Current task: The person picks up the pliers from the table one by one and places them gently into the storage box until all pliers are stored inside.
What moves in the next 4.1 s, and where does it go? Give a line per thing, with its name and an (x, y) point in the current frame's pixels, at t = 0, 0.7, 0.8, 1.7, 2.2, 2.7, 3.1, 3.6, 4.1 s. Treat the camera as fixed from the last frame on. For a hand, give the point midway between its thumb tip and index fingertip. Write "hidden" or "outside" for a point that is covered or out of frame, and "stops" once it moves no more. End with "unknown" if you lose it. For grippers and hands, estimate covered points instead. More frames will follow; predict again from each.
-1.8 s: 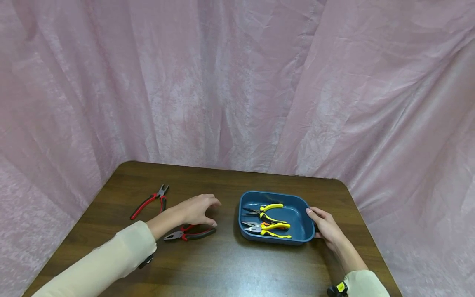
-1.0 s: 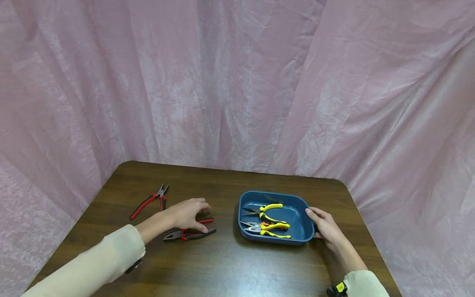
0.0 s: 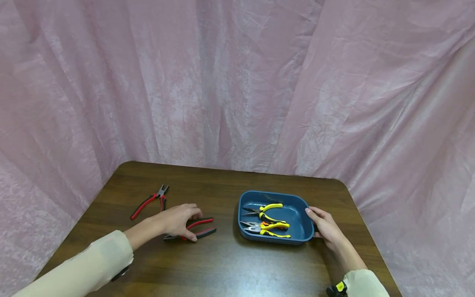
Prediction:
red and black pliers: (191, 231) (191, 230) (191, 231) (193, 222) (195, 219) (200, 214) (206, 210) (211, 207) (217, 204)
left hand: (198, 228) (197, 230) (197, 230) (197, 221) (200, 218) (206, 213) (211, 209) (216, 205) (223, 203)

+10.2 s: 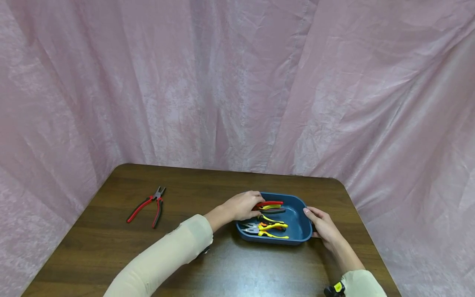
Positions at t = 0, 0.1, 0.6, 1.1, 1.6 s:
left hand: (261, 208) (260, 207) (255, 204) (243, 200) (231, 198)

